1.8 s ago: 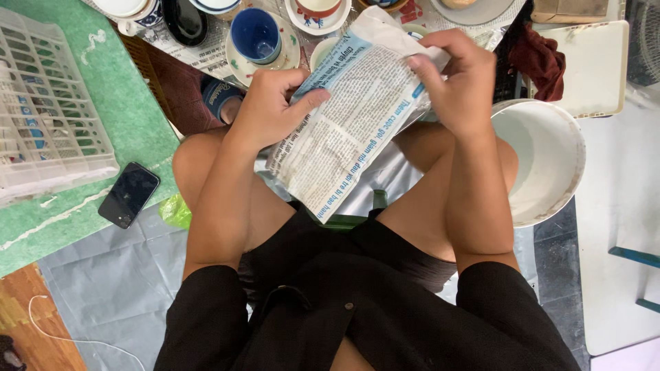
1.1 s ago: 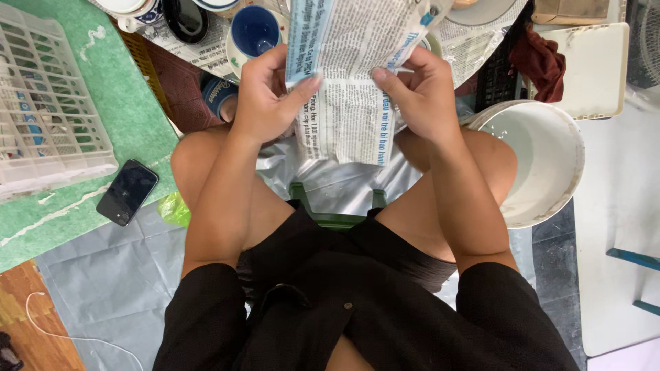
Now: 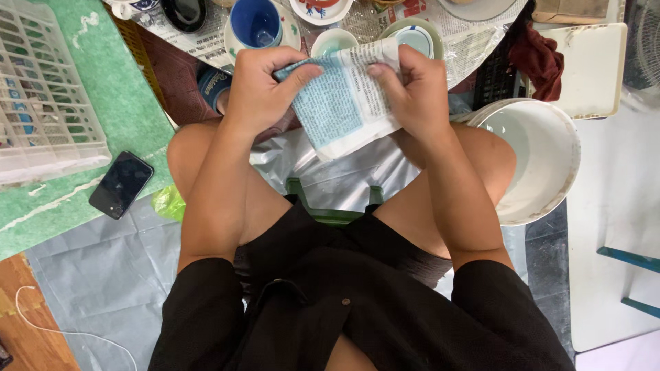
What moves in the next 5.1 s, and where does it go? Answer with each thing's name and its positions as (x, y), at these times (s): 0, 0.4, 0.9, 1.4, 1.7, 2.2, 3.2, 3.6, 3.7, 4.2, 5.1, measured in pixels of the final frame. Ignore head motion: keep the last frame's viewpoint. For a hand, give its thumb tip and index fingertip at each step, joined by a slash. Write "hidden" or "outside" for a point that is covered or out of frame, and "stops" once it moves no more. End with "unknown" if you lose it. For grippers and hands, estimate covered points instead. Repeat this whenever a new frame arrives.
newspaper sheet with blue headline and blue panel: (345, 98) (351, 98) (349, 89) (332, 90) (270, 137) hidden hidden hidden hidden hidden hidden
left hand: (321, 73)/(316, 69) (331, 86)/(328, 76) (314, 70)/(311, 65) (276, 79)/(294, 60) (243, 136)/(237, 122) unknown
right hand: (370, 70)/(376, 65) (364, 83)/(383, 44) (384, 69)/(385, 61) (350, 85)/(355, 62) (298, 105)/(295, 99) (214, 193)/(188, 185) (232, 200)/(216, 192) (299, 125)/(288, 106) (330, 85)/(321, 70) outside outside

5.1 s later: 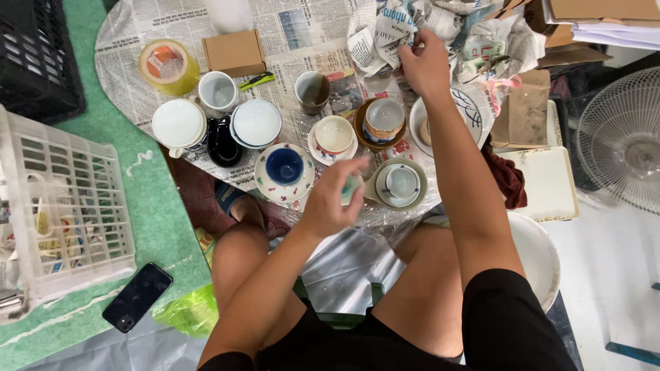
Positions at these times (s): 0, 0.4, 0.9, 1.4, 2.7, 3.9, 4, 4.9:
newspaper sheet with black-and-white photos: (388, 37) (355, 144) (375, 200) (342, 190) (299, 158) (338, 223) (334, 224) (370, 210)
fluted bowl with blue rim: hidden hidden hidden (344, 181) (408, 145) (337, 78) (337, 93) hidden
left hand: (362, 187)/(364, 158) (331, 177)/(325, 140) (370, 215)/(362, 171) (300, 181)/(320, 172) (231, 165)/(252, 169) (307, 179)/(298, 185) (313, 178)/(305, 187) (340, 178)/(322, 180)
right hand: (402, 47)/(410, 52) (386, 140)/(388, 132) (374, 216)/(380, 193) (429, 183)/(430, 182) (425, 138)/(427, 139) (350, 81)/(353, 73) (360, 200)/(334, 152) (406, 173)/(407, 170)

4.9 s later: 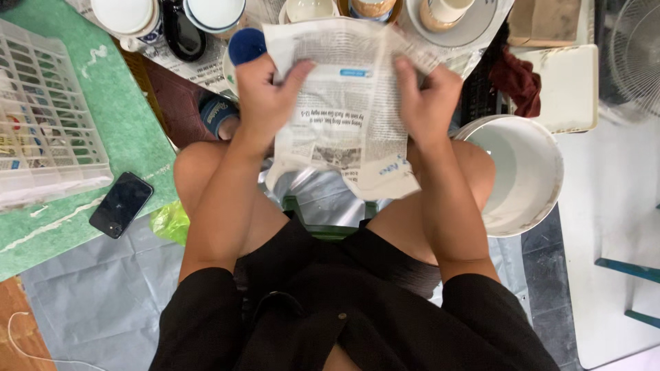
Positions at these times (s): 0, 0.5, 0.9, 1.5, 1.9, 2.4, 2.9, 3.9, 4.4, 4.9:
newspaper sheet with black-and-white photos: (345, 108) (331, 102) (357, 121) (342, 113) (330, 144) (335, 145) (352, 135) (346, 110) (343, 104) (342, 119)
left hand: (314, 71)/(295, 75) (298, 67)/(294, 60) (280, 86)/(294, 85) (265, 90)/(287, 93) (331, 131)/(331, 100) (336, 106)/(322, 101) (332, 120)/(318, 111) (314, 95)/(314, 72) (302, 106)/(317, 107) (339, 106)/(330, 95)
right hand: (393, 66)/(395, 63) (373, 90)/(374, 70) (393, 80)/(391, 66) (384, 76)/(396, 47) (356, 103)/(359, 84) (360, 90)/(371, 91) (388, 80)/(393, 74) (372, 97)/(374, 80) (371, 83)/(372, 65) (355, 93)/(360, 85)

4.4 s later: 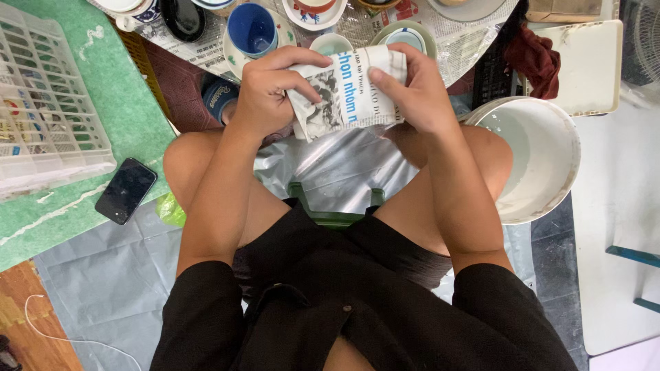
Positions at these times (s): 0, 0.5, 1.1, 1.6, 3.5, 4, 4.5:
newspaper sheet with black-and-white photos: (348, 91) (346, 107) (356, 125) (346, 80) hidden hidden hidden
left hand: (303, 93)/(320, 95) (343, 93)/(333, 81) (353, 109)/(349, 97) (327, 77)/(330, 56) unknown
right hand: (377, 68)/(378, 48) (360, 79)/(365, 70) (370, 87)/(371, 68) (369, 74)/(372, 60) (229, 208)/(216, 200) (224, 227)/(211, 216) (231, 213)/(217, 205)

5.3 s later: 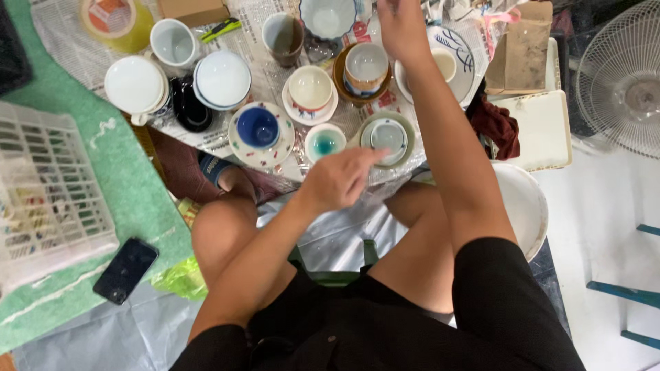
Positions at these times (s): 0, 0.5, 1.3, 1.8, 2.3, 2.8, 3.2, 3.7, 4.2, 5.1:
newspaper sheet with red headline and blue panel: hidden hidden (330, 134) (330, 170) (239, 110) (221, 119) (222, 127) (245, 122) (330, 126) (343, 174)
small white bowl: hidden hidden hidden (342, 151) (399, 97) (318, 80) (309, 81) (311, 80) (306, 86) (306, 86)
left hand: (362, 170)/(382, 150) (361, 171)/(379, 143) (330, 145)/(295, 105) (312, 144)/(318, 123) (175, 124)/(175, 100) (160, 130)/(164, 103) (156, 132)/(163, 104) (170, 134)/(170, 109) (279, 151)/(265, 128) (314, 158)/(308, 142)

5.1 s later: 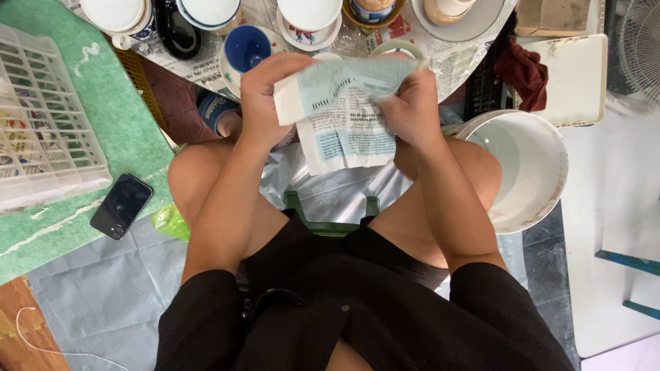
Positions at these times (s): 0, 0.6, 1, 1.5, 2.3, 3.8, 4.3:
newspaper sheet with red headline and blue panel: (345, 108) (339, 101) (333, 114) (337, 112) (341, 93) hidden hidden
left hand: (314, 88)/(307, 67) (282, 98)/(302, 91) (318, 96)/(311, 84) (315, 95)/(309, 90) (280, 87)/(296, 94) unknown
right hand: (367, 93)/(371, 65) (357, 80)/(368, 50) (347, 90)/(357, 79) (351, 106)/(362, 69) (373, 70)/(366, 55) (181, 223)/(144, 197) (216, 230)/(194, 209)

